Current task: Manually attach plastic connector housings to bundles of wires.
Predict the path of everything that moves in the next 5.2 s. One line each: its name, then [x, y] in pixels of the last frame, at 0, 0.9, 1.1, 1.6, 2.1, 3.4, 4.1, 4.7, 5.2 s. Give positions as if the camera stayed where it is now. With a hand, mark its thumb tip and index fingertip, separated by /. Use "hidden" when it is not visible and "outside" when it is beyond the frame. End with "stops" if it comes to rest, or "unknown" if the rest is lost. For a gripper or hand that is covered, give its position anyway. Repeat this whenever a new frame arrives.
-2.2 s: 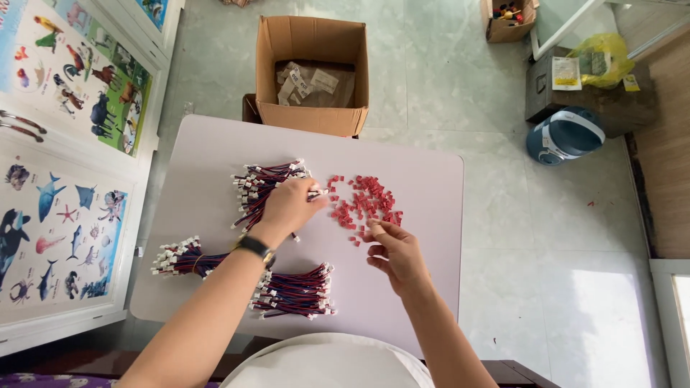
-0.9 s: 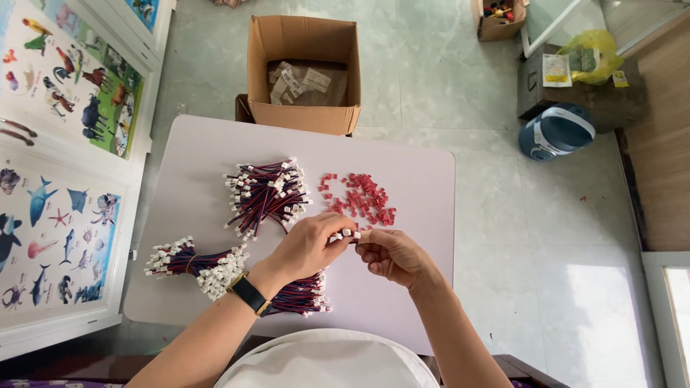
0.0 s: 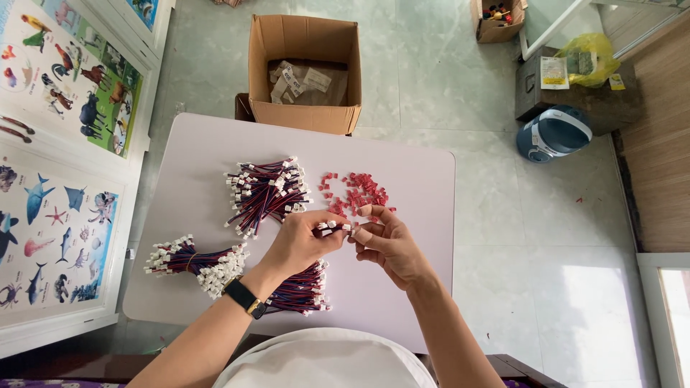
bunch of wires with white connectors: [328, 227] [313, 217] [333, 224] [348, 214] [339, 211] [333, 211] [268, 180] [334, 215] [358, 238]
single wire with white connectors: hidden [351, 221] [368, 231] hidden hidden hidden hidden hidden hidden
left hand: [342, 234]/[348, 229] [326, 224]/[322, 216] [336, 236]/[336, 224] [362, 221]/[360, 217] [354, 223]/[356, 217] [348, 218]/[350, 218] [285, 180]/[280, 195] [335, 223]/[334, 220] [352, 244]/[352, 240]
right hand: [356, 230]/[359, 213] [380, 221]/[381, 222] [398, 226]/[399, 223] [366, 218]/[362, 224] [367, 219]/[362, 215] [353, 216]/[352, 225] [355, 213]/[353, 212] [350, 218]/[351, 214] [398, 250]/[393, 244]

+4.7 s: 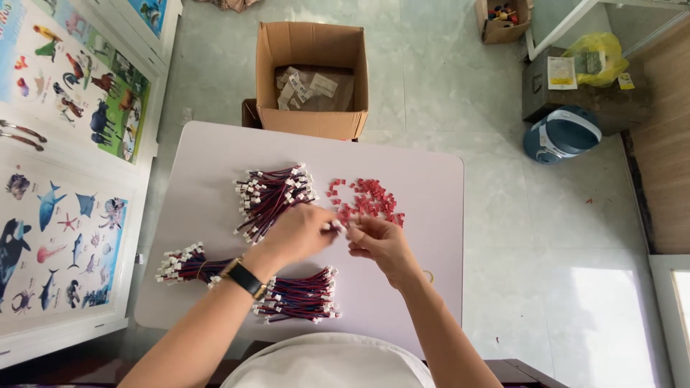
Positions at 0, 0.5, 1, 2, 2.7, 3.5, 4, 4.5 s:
bunch of wires with white connectors: [332, 226] [357, 247] [350, 237] [334, 238] [334, 244] [257, 194] [327, 207] [345, 225]
left hand: [333, 234]/[332, 231] [351, 252]/[351, 249] [373, 243]/[367, 246] [351, 247]/[353, 239] [355, 252]/[350, 251] [268, 201]/[261, 202] [326, 215]/[320, 212] [356, 232]/[345, 231]
right hand: [349, 229]/[350, 224] [397, 260]/[393, 253] [374, 243]/[367, 251] [360, 240]/[359, 241] [359, 243]/[356, 248] [378, 229]/[374, 225] [363, 255]/[359, 252] [350, 237]/[348, 235]

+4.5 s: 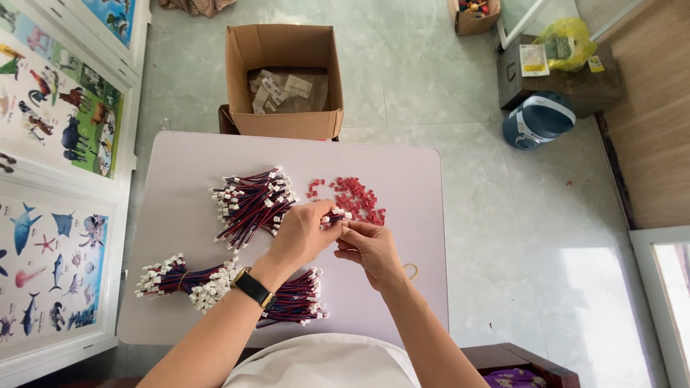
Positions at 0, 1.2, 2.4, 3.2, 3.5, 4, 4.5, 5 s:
bunch of wires with white connectors: [334, 217] [314, 228] [254, 201] [256, 196] [307, 205] [333, 176] [330, 214] [323, 226]
single wire with white connectors: hidden hidden hidden hidden [305, 242] [334, 247] hidden hidden
left hand: [346, 223]/[335, 223] [331, 230]/[334, 229] [255, 208]/[251, 206] [254, 203]/[257, 193] [321, 221]/[316, 220] [326, 182]/[323, 176] [347, 223]/[348, 214] [331, 236]/[339, 227]
right hand: [340, 229]/[338, 227] [339, 226]/[336, 229] [351, 216]/[348, 219] [343, 222]/[340, 221] [335, 231]/[332, 227] [360, 230]/[357, 229] [353, 219]/[348, 219] [350, 227]/[344, 233]

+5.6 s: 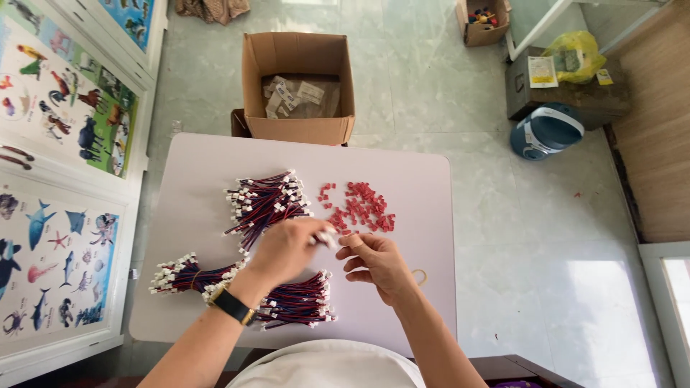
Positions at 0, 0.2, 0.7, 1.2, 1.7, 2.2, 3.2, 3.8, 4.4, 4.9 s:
bunch of wires with white connectors: [322, 238] [258, 202] [280, 216] [337, 200] [342, 210] [334, 224] [330, 237] [328, 244] [298, 230] [330, 206]
single wire with white connectors: hidden hidden hidden [327, 255] [322, 240] hidden hidden hidden hidden hidden
left hand: [320, 243]/[331, 233] [271, 211]/[264, 208] [283, 226]/[282, 215] [328, 203]/[325, 201] [349, 223]/[353, 217] [343, 232]/[345, 228] [332, 239]/[343, 236] [329, 248]/[342, 237] [298, 236]/[303, 228] [316, 204]/[321, 201]
right hand: [348, 234]/[341, 242] [362, 227]/[356, 232] [337, 226]/[338, 218] [358, 231]/[356, 237] [359, 219]/[352, 223] [358, 222]/[350, 226] [348, 231]/[345, 240] [344, 236]/[339, 242] [346, 220]/[339, 226] [352, 235]/[349, 235]

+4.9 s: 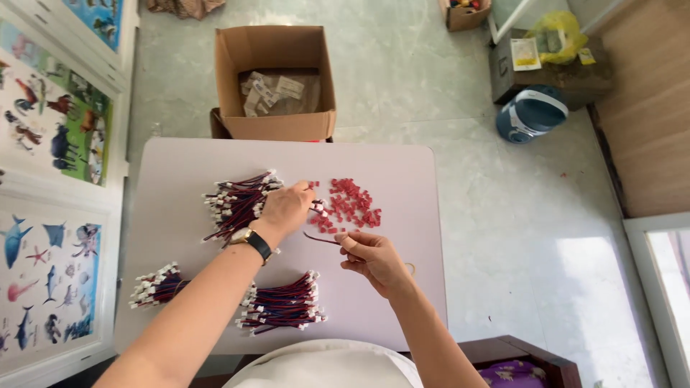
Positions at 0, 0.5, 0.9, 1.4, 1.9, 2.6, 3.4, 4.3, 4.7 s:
bunch of wires with white connectors: [318, 207] [318, 223] [304, 227] [309, 234] [308, 239] [243, 216] [322, 218] [313, 232] [307, 234]
left hand: [304, 205]/[309, 202] [336, 231]/[323, 234] [327, 233]/[325, 232] [324, 245]/[317, 244] [324, 246]/[324, 247] [252, 229]/[244, 223] [313, 224]/[310, 219] [317, 242]/[319, 238] [320, 240]/[320, 244]

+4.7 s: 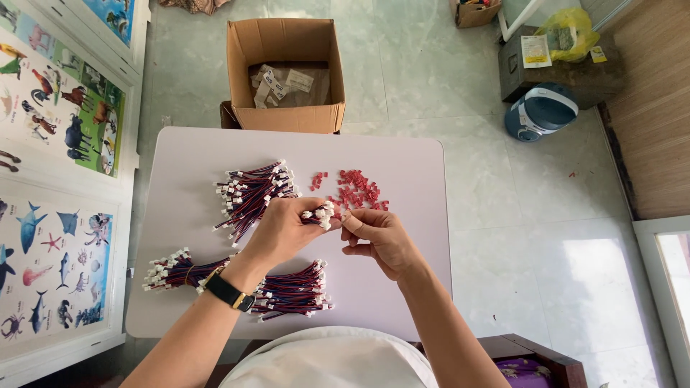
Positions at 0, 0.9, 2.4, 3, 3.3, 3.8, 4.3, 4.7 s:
bunch of wires with white connectors: [318, 216] [254, 198] [327, 161] [346, 203] [330, 203] [323, 217] [321, 228] [263, 203]
left hand: [331, 222]/[331, 226] [257, 208]/[251, 205] [321, 168]/[320, 167] [345, 218]/[339, 208] [333, 215]/[334, 210] [325, 223]/[332, 219] [324, 230]/[330, 229] [270, 217]/[257, 213]
right hand: [344, 216]/[339, 221] [354, 211]/[351, 215] [348, 220]/[344, 220] [353, 213]/[356, 203] [347, 212]/[346, 216] [344, 214]/[338, 220] [339, 221]/[334, 226] [352, 218]/[349, 220]

